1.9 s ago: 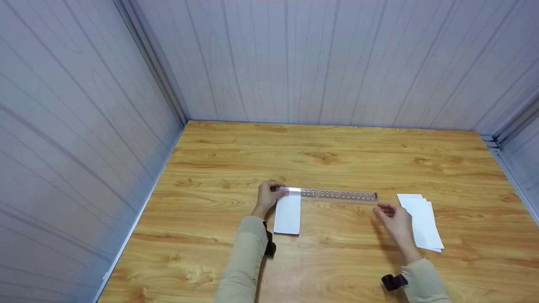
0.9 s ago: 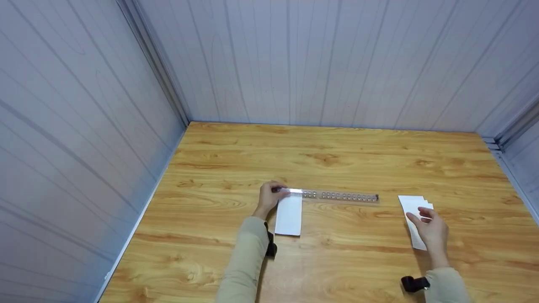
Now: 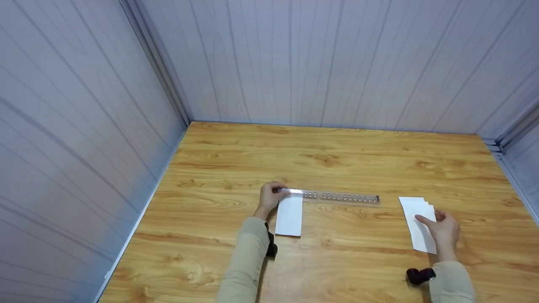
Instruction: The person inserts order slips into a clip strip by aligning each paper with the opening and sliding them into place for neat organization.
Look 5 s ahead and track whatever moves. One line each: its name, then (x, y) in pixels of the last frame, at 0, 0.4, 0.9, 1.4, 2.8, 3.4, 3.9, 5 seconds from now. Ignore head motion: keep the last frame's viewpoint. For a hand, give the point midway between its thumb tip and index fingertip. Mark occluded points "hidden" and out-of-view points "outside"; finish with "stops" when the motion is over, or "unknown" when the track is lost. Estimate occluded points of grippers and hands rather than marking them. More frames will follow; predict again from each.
white paper order slip: (419, 224) (418, 224) (418, 224) (419, 224) (419, 224) (417, 224) (412, 226) (399, 225)
right hand: (424, 213) (423, 214) (422, 216) (422, 216) (430, 214) (430, 214) (424, 215) (408, 212)

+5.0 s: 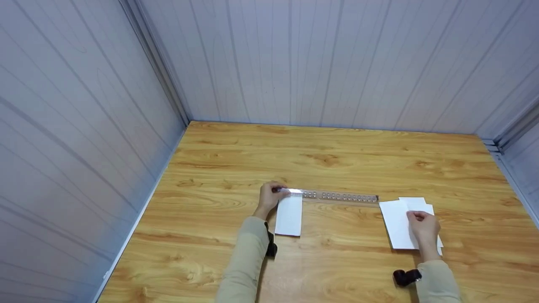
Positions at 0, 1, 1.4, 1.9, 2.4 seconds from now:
white paper order slip: (398, 225) (393, 222) (390, 221) (387, 221) (383, 220)
right hand: (408, 212) (402, 209) (400, 209) (395, 208) (392, 208)

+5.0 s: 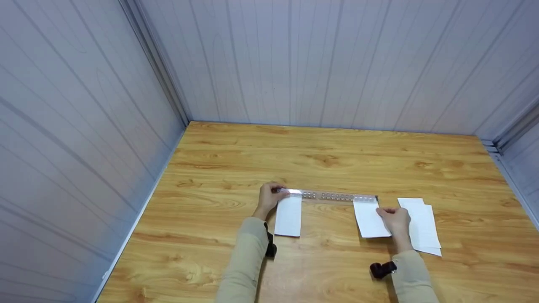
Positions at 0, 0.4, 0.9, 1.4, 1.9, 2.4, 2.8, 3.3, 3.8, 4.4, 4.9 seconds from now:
white paper order slip: (371, 216) (368, 216) (365, 215) (362, 215) (359, 215) (356, 215) (354, 216) (351, 215) (347, 214) (341, 213) (338, 212)
right hand: (377, 208) (376, 208) (372, 207) (368, 207) (366, 206) (363, 206) (361, 207) (358, 206) (353, 206) (348, 205) (344, 205)

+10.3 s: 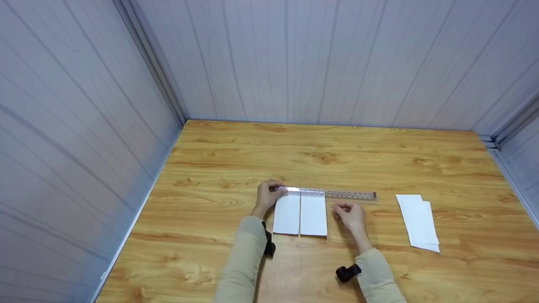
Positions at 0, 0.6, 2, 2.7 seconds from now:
right hand: (332, 205) (351, 208) (397, 210) (413, 208)

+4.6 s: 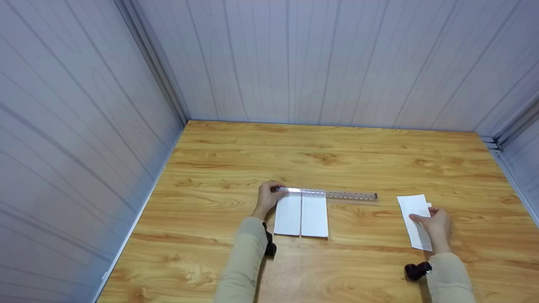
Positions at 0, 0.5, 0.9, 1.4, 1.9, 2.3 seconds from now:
white paper order slip: (417, 221) (418, 219) (416, 218) (412, 219) (407, 220) (402, 222)

